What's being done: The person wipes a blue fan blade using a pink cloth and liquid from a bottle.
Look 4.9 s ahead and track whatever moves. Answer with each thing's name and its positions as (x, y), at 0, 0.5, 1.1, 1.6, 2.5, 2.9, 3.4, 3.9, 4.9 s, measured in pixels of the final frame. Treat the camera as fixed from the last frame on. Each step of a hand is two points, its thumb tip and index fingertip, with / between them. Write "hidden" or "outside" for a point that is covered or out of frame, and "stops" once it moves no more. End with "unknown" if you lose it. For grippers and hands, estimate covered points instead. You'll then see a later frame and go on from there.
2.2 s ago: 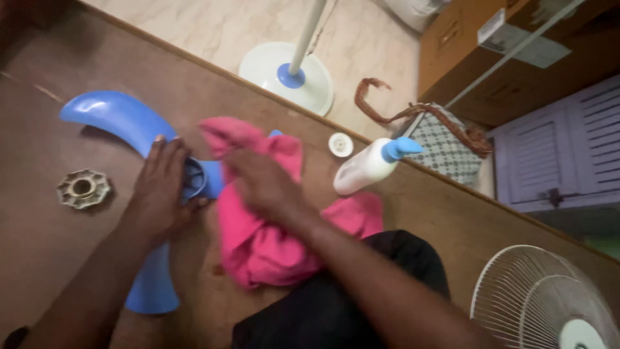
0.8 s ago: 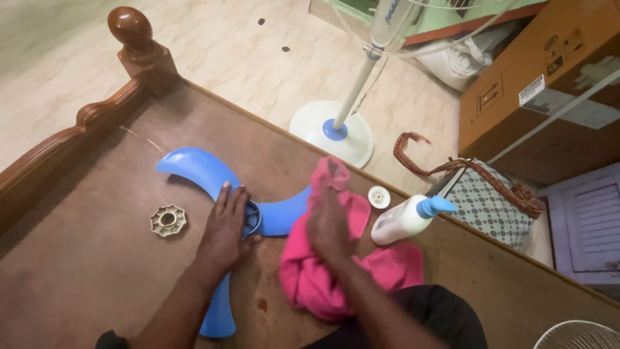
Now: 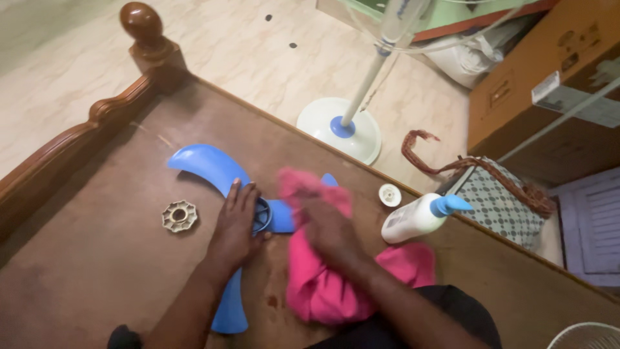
blue three-bladed fan propeller: (256, 215) (255, 215) (255, 215) (256, 210) (258, 212) (258, 213) (259, 211) (260, 214) (261, 236)
pink cloth: (331, 262) (335, 259) (328, 253) (333, 256) (331, 257) (339, 251) (332, 256) (330, 263) (416, 286)
left hand: (267, 235)/(258, 189) (267, 235)/(258, 191) (268, 235)/(257, 188) (268, 233)/(258, 186) (268, 232)/(259, 189) (270, 235)/(262, 187) (267, 235)/(259, 187) (264, 230)/(258, 188) (324, 225)/(307, 185)
right hand: (313, 222)/(300, 209) (323, 209)/(314, 189) (291, 215)/(290, 194) (305, 219)/(309, 193) (288, 220)/(288, 198) (322, 204)/(317, 191) (283, 218)/(280, 192) (283, 232)/(278, 204) (491, 279)/(480, 268)

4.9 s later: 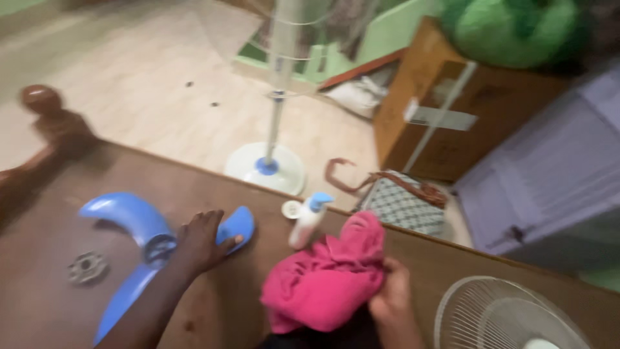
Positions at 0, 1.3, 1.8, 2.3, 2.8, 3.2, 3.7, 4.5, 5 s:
blue three-bladed fan propeller: (161, 249) (165, 254) (165, 254) (165, 254) (161, 242) (160, 242) (154, 243) (154, 241) (155, 237)
pink cloth: (327, 276) (308, 252) (315, 266) (266, 302) (236, 280) (226, 284) (247, 274) (239, 274) (241, 272)
left hand: (239, 241)/(220, 211) (318, 208)/(311, 209) (325, 203)/(313, 203) (260, 252)/(261, 258) (177, 253)/(160, 231) stops
right hand: (381, 253)/(372, 246) (336, 209)/(337, 205) (343, 229)/(337, 224) (262, 264)/(273, 248) (192, 249)/(197, 232) (211, 239)/(209, 229) (245, 238)/(243, 237) (220, 228)/(216, 220) (228, 224)/(226, 214)

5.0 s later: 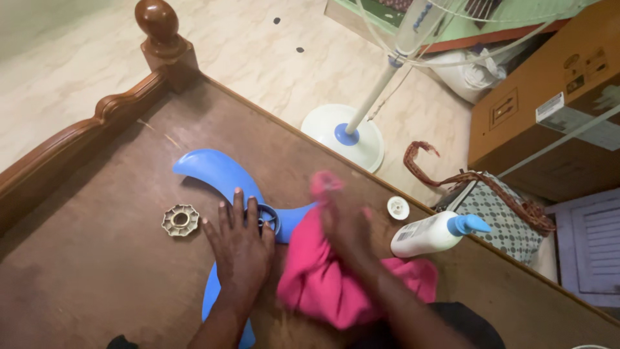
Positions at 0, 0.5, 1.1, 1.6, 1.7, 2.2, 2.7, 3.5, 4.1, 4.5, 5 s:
blue three-bladed fan propeller: (263, 221) (261, 220) (265, 218) (265, 219) (266, 217) (269, 216) (268, 215) (270, 216) (270, 219) (269, 220) (279, 241)
pink cloth: (329, 269) (325, 269) (328, 255) (327, 259) (319, 271) (323, 274) (321, 268) (326, 269) (326, 262) (326, 254) (320, 286)
left hand: (267, 225)/(249, 198) (265, 222)/(247, 196) (265, 221)/(248, 194) (266, 222)/(247, 196) (266, 221)/(248, 194) (268, 221)/(249, 195) (267, 222)/(248, 196) (268, 221)/(248, 196) (268, 223)/(246, 200) (266, 220)/(245, 196) (264, 236)/(247, 214)
right hand: (322, 208)/(321, 195) (332, 203)/(338, 195) (331, 195)/(327, 189) (328, 200)/(333, 202) (316, 217)/(319, 201) (307, 213)/(306, 203) (321, 202)/(325, 199) (319, 212)/(328, 196) (311, 197)/(307, 187) (326, 182)/(318, 182) (303, 241)/(292, 227)

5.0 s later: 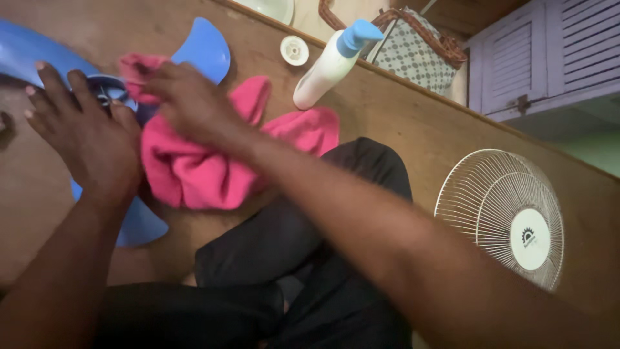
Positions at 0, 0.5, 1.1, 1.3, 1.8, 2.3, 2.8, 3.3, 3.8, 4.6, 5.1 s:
blue three-bladed fan propeller: (108, 98) (113, 97) (107, 90) (116, 89) (88, 80) (97, 70) (92, 68) (86, 66) (87, 71) stops
pink cloth: (213, 153) (219, 147) (224, 129) (231, 137) (222, 171) (236, 134) (198, 131) (186, 121) (187, 126) (201, 129) (192, 126)
left hand: (117, 109)/(73, 82) (126, 107)/(86, 79) (115, 98)/(62, 57) (126, 99)/(81, 50) (112, 75)/(64, 42) (134, 97)/(95, 38) (128, 92)/(73, 31) (123, 90)/(69, 29) (124, 89)/(69, 34) (125, 84)/(66, 29) (119, 79)/(65, 26)
right hand: (170, 102)/(149, 87) (135, 106)/(136, 80) (202, 40)/(196, 2) (208, 82)/(206, 52) (185, 140)/(180, 132) (269, 27)/(270, 6) (161, 62)/(131, 41) (142, 48)/(122, 33) (127, 29)/(118, 18) (111, 35)/(114, 35) (106, 50)/(100, 33)

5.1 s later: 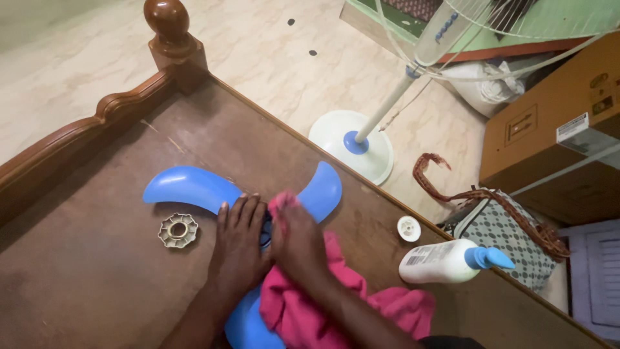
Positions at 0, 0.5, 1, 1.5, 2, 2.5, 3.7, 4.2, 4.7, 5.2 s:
pink cloth: (315, 293) (315, 292) (315, 280) (323, 263) (314, 284) (320, 264) (319, 295) (325, 286) (331, 277) (316, 297)
right hand: (279, 221)/(279, 208) (282, 211)/(280, 206) (317, 177)/(310, 180) (321, 162)/(322, 163) (300, 210)/(296, 204) (324, 159)/(323, 161) (283, 217)/(277, 207) (275, 218)/(270, 200) (329, 178)/(327, 174) (281, 224)/(282, 218)

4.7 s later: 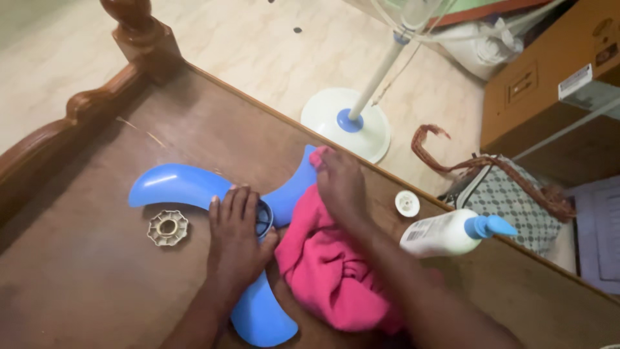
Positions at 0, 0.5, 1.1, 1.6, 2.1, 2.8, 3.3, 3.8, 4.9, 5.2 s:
pink cloth: (331, 262) (317, 284) (332, 279) (332, 260) (333, 269) (332, 270) (331, 275) (327, 275) (318, 262) (320, 279)
right hand: (321, 162)/(318, 158) (274, 214)/(275, 207) (276, 202)/(280, 206) (328, 155)/(329, 166) (263, 190)/(265, 192) (274, 211)/(274, 204) (277, 204)/(278, 189) (270, 216)/(271, 203) (330, 169)/(326, 170) (295, 209)/(292, 205)

